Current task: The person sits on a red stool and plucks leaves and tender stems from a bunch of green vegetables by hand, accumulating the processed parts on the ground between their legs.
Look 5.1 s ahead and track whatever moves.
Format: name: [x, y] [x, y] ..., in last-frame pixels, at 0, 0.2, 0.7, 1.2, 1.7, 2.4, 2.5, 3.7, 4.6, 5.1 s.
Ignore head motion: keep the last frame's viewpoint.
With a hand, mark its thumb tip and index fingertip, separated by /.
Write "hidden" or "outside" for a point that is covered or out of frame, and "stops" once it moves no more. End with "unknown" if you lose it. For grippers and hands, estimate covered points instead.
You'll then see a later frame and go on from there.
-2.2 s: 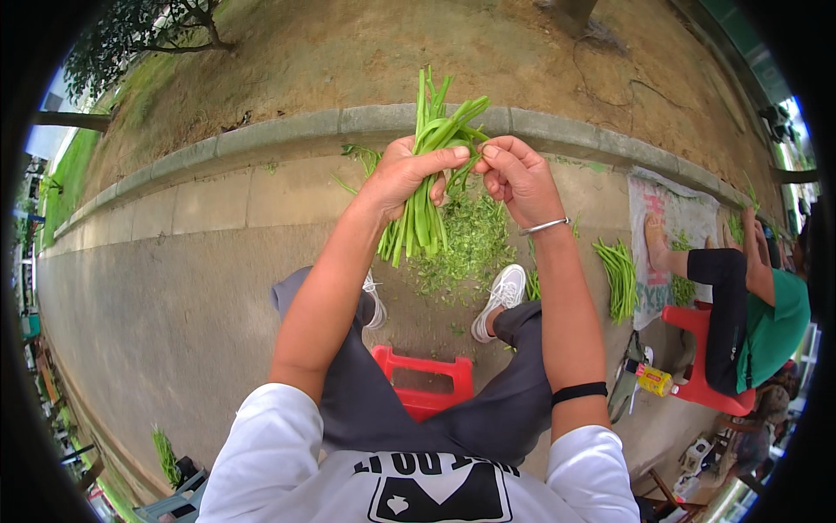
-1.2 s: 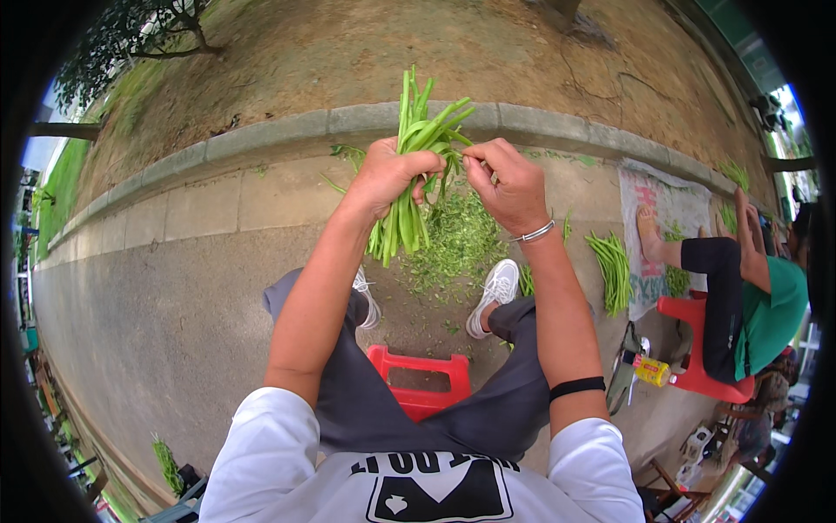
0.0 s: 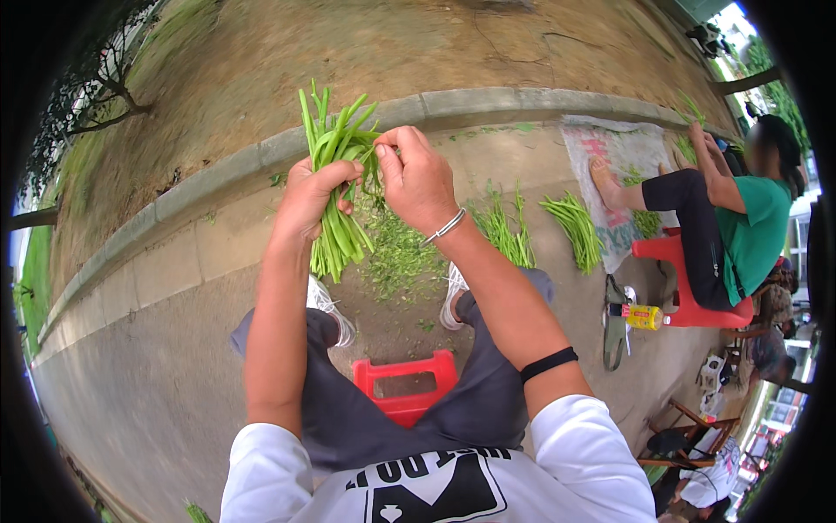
bunch of green vegetable stems: [333, 182] [328, 180] [325, 184] [322, 185] [318, 184] [319, 186] [318, 185] [306, 189] [256, 189] [244, 177]
left hand: [356, 166]/[356, 165] [352, 163]/[353, 163] [346, 164]/[350, 166] [346, 169]/[350, 169] [342, 168]/[346, 169] [343, 164]/[347, 163] [342, 163]/[345, 161] [330, 164]/[331, 155] [258, 167]/[263, 148] [218, 173]/[223, 153]
right hand: [387, 147]/[389, 144] [417, 123]/[418, 122] [376, 164]/[370, 143] [376, 159]/[377, 156] [409, 127]/[409, 126] [374, 161]/[373, 155] [377, 157]/[378, 153] [396, 156]/[395, 148] [386, 200]/[394, 175] [380, 210]/[376, 209]

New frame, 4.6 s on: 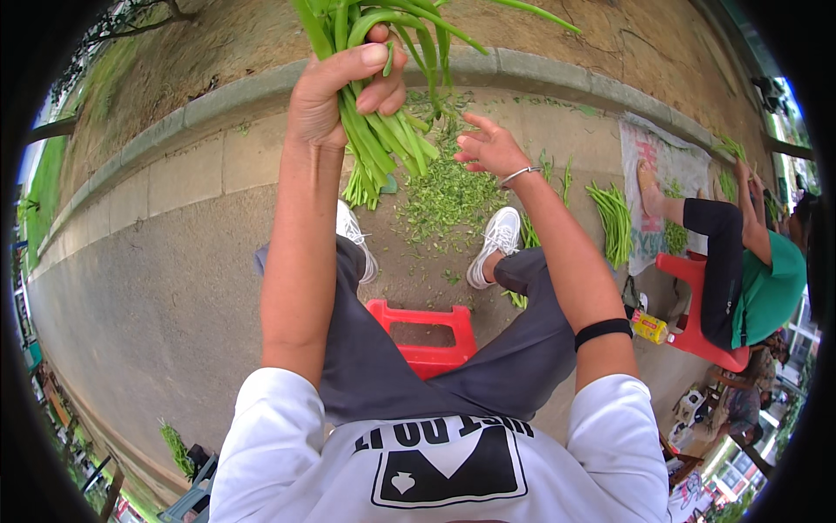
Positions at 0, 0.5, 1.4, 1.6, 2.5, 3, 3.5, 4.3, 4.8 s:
bunch of green vegetable stems: [359, 78] [320, 74] [302, 74] [296, 75] [312, 80] [297, 76] [394, 95] [413, 109] [399, 103]
left hand: [372, 54]/[382, 36] [317, 47]/[330, 27] [288, 42]/[297, 25] [283, 44]/[288, 27] [283, 53]/[302, 32] [287, 39]/[303, 26] [435, 74]/[424, 70] [455, 111]/[449, 104] [434, 97]/[429, 92]
right hand: [459, 140]/[468, 118] [449, 148]/[444, 146] [469, 151]/[460, 154] [470, 151]/[467, 155] [429, 165]/[416, 124] [429, 132]/[420, 144] [455, 125]/[455, 143] [481, 117]/[468, 120] [503, 96]/[488, 87]

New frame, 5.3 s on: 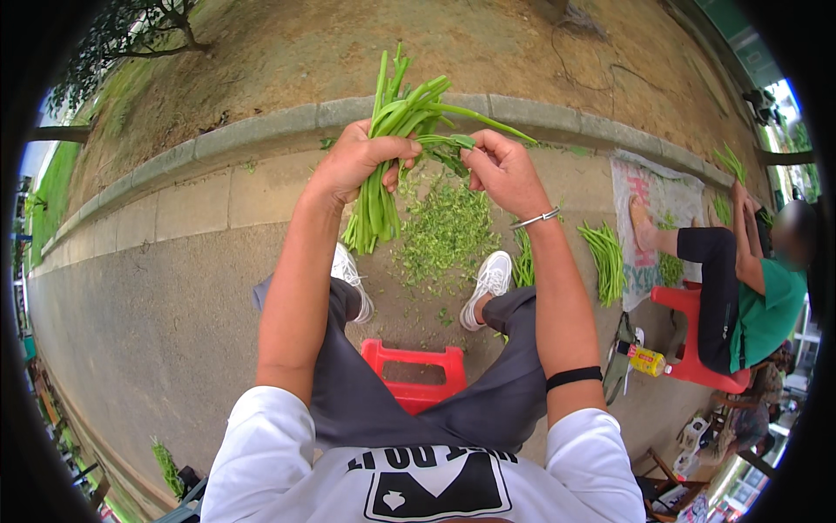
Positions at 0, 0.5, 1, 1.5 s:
right hand: [465, 151]/[464, 154] [533, 118]/[528, 118] [474, 138]/[474, 126] [511, 118]/[509, 116]

